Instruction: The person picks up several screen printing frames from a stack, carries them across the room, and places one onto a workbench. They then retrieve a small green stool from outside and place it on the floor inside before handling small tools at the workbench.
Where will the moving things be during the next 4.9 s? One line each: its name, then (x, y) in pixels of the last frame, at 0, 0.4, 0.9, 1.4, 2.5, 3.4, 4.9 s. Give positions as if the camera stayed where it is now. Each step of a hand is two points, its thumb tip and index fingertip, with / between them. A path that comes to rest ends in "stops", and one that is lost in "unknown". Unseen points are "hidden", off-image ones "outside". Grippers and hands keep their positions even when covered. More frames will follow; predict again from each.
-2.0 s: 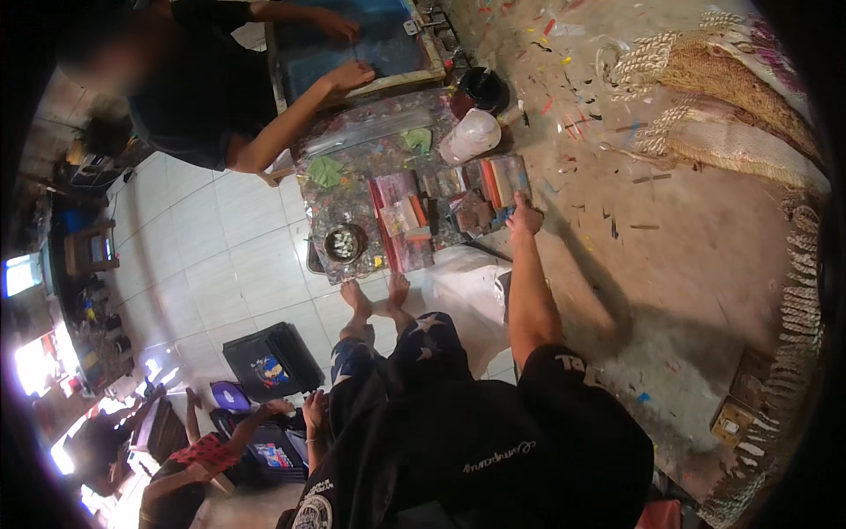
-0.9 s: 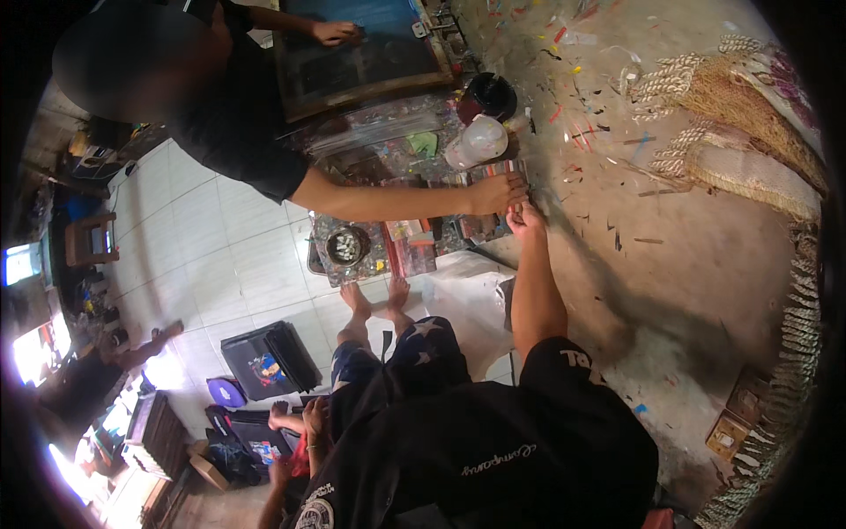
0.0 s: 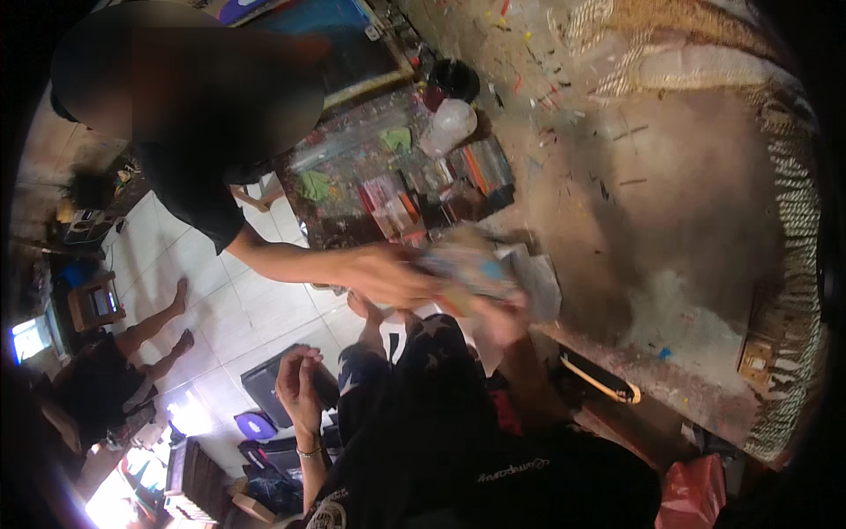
paint-stained wooden squeegee: (469, 267) (619, 349) (350, 188) (285, 79) (285, 79) (285, 79) hidden
gray squeegee with orange blade: (484, 164) (484, 164) (484, 164) (484, 164) (505, 157) (342, 138) (295, 321)
left hand: (310, 353)/(313, 345) (522, 412)/(527, 397) (339, 458)/(332, 455) (304, 393)/(304, 393) (348, 375)/(346, 373) (306, 361)/(307, 359) (272, 327)/(285, 318)
right hand: (473, 299)/(475, 277) (617, 390)/(641, 367) (356, 263)/(372, 256) (500, 192)/(500, 196) (515, 157)/(516, 165) (359, 147)/(358, 147) (319, 330)/(320, 322)

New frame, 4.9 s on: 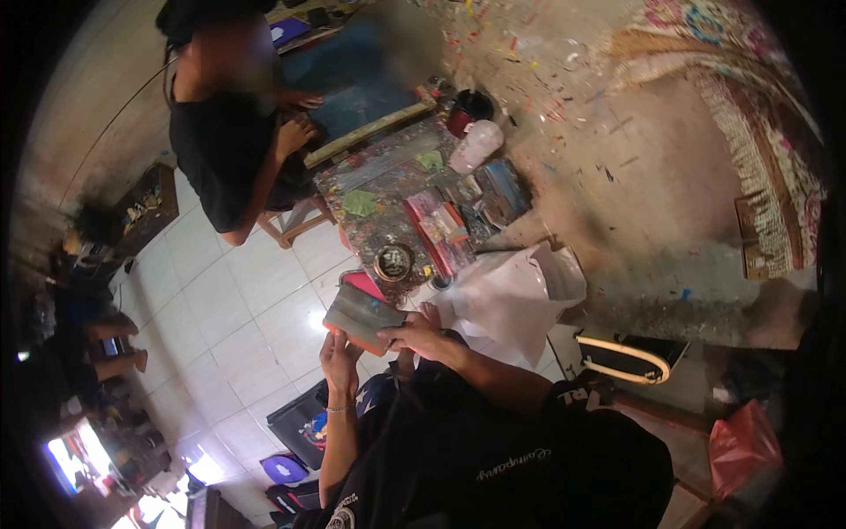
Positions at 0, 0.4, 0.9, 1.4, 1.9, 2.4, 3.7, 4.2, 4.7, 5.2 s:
gray squeegee with orange blade: (364, 319) (394, 352) (416, 329) (361, 305) (272, 411) (194, 409) (120, 446) (105, 455) (118, 494) (116, 507)
left hand: (337, 329)/(348, 321) (363, 357)/(374, 362) (372, 332)/(396, 336) (344, 375)/(353, 367) (299, 427)/(300, 419) (212, 429)/(222, 427) (133, 454)/(136, 451) (119, 464)/(119, 461) (133, 503)/(132, 499) (128, 515)/(127, 511)
right hand: (384, 328)/(382, 323) (395, 357)/(394, 336) (409, 311)/(415, 312) (342, 281)/(350, 277) (256, 389)/(264, 388) (185, 384)/(196, 389) (124, 440)/(128, 436) (108, 452)/(110, 446) (120, 493)/(121, 487) (118, 506)/(119, 502)

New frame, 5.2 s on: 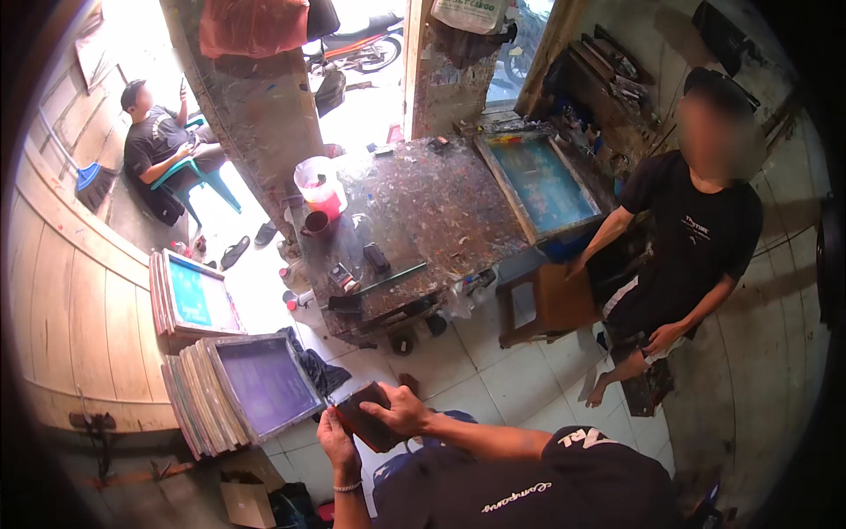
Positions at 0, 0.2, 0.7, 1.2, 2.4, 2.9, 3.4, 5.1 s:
gray squeegee with orange blade: (370, 417) (348, 386) (332, 348) (413, 420) outside outside outside outside
left hand: (328, 408)/(343, 411) (309, 375)/(326, 380) (313, 325)/(325, 328) (429, 388)/(425, 401) (485, 521)/(470, 523) (481, 516)/(471, 518) (480, 521)/(471, 524) (589, 526)/(585, 522)
right hand: (365, 408)/(369, 397) (346, 373)/(351, 365) (333, 338)/(351, 339) (418, 422)/(428, 430) outside outside outside outside

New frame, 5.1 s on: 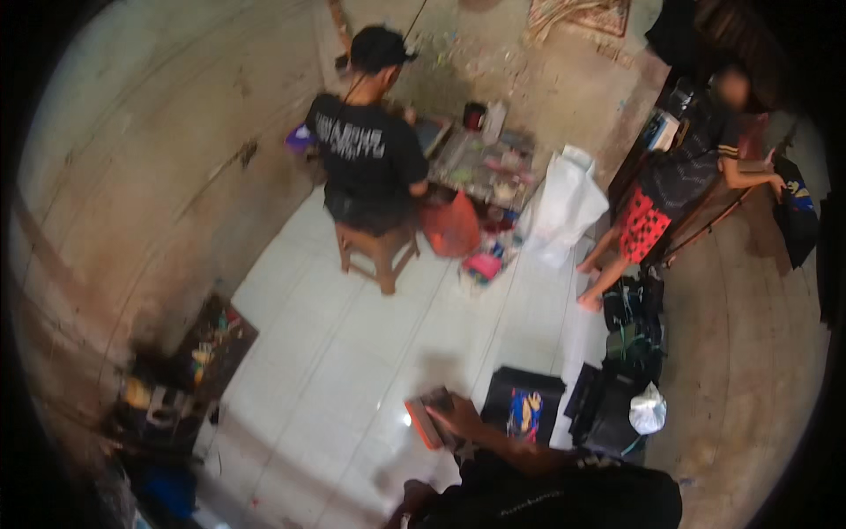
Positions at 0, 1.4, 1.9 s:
gray squeegee with orange blade: (434, 418) (473, 148) (485, 208)
left hand: (343, 466)/(344, 466) (445, 252)/(440, 259) (453, 244)/(450, 254)
right hand: (436, 414)/(442, 406) (469, 137)/(483, 130) (476, 196)/(474, 202)

